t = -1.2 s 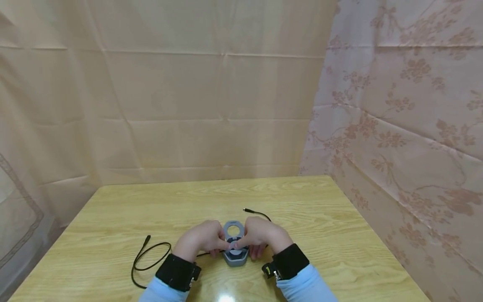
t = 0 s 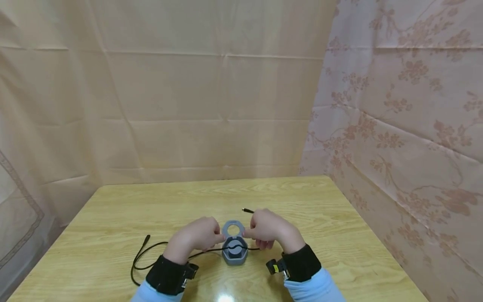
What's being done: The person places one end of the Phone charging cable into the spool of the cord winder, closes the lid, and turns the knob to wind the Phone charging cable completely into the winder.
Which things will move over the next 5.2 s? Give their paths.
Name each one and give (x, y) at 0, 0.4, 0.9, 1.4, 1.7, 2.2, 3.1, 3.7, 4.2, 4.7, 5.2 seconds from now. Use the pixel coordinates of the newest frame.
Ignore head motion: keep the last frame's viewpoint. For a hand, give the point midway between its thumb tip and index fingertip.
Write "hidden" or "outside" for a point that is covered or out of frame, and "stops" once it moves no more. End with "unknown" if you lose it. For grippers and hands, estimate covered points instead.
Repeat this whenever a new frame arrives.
left hand: (223, 243) (221, 249) (223, 250) (223, 250) (222, 251) (222, 250) (222, 226) (223, 202) (225, 203) (225, 215) (226, 223)
right hand: (249, 239) (248, 247) (247, 247) (247, 247) (247, 247) (248, 247) (248, 227) (244, 227) (243, 237) (241, 246) (242, 252)

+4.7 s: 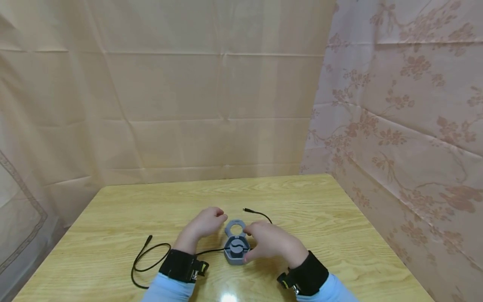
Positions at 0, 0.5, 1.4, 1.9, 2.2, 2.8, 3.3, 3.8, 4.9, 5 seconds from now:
left hand: (227, 215) (228, 223) (230, 218) (231, 213) (234, 213) (234, 218) (235, 224) (233, 227) (234, 239) (234, 240)

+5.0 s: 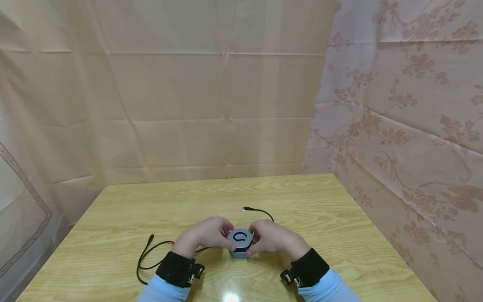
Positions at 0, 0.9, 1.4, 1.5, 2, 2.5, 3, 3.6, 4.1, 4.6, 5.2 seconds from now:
black phone charging cable: (205, 248) (205, 248) (205, 248) (205, 248) (205, 248) (205, 248) (205, 248) (205, 248) (205, 248) (205, 248) (168, 245)
left hand: (236, 239) (235, 242) (236, 228) (237, 230) (240, 243) (239, 245) (239, 245) (236, 235) (243, 237) (244, 244) (238, 247)
right hand: (249, 246) (249, 243) (247, 229) (246, 231) (245, 245) (245, 246) (245, 246) (250, 231) (256, 222) (258, 232) (259, 230)

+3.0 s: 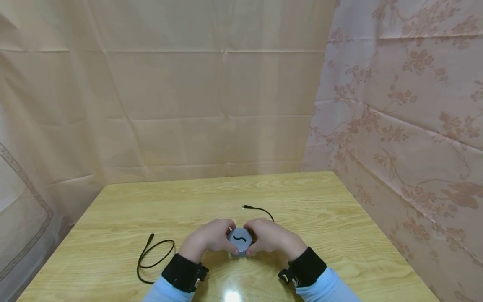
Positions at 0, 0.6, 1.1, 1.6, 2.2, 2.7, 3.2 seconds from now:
gray hexagonal cord winder: (241, 242) (240, 242) (240, 242) (241, 242) (238, 243) (235, 223) (228, 201)
black phone charging cable: (170, 241) (170, 241) (170, 241) (170, 241) (167, 243) (251, 225) (249, 204)
left hand: (239, 243) (236, 233) (243, 235) (244, 242) (238, 245) (237, 223) (229, 202)
right hand: (245, 244) (250, 229) (255, 220) (257, 230) (258, 228) (259, 211) (257, 201)

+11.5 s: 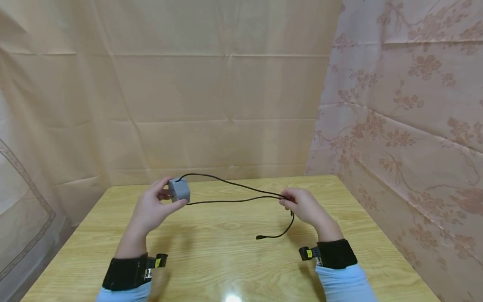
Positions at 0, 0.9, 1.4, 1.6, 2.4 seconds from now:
gray hexagonal cord winder: (179, 190) (182, 204) (189, 209) (190, 208) (205, 202)
black phone charging cable: (225, 201) (227, 218) (229, 217) (231, 215) (240, 206)
left hand: (182, 188) (185, 202) (191, 208) (193, 207) (208, 202)
right hand: (280, 203) (283, 222) (280, 231) (279, 227) (266, 191)

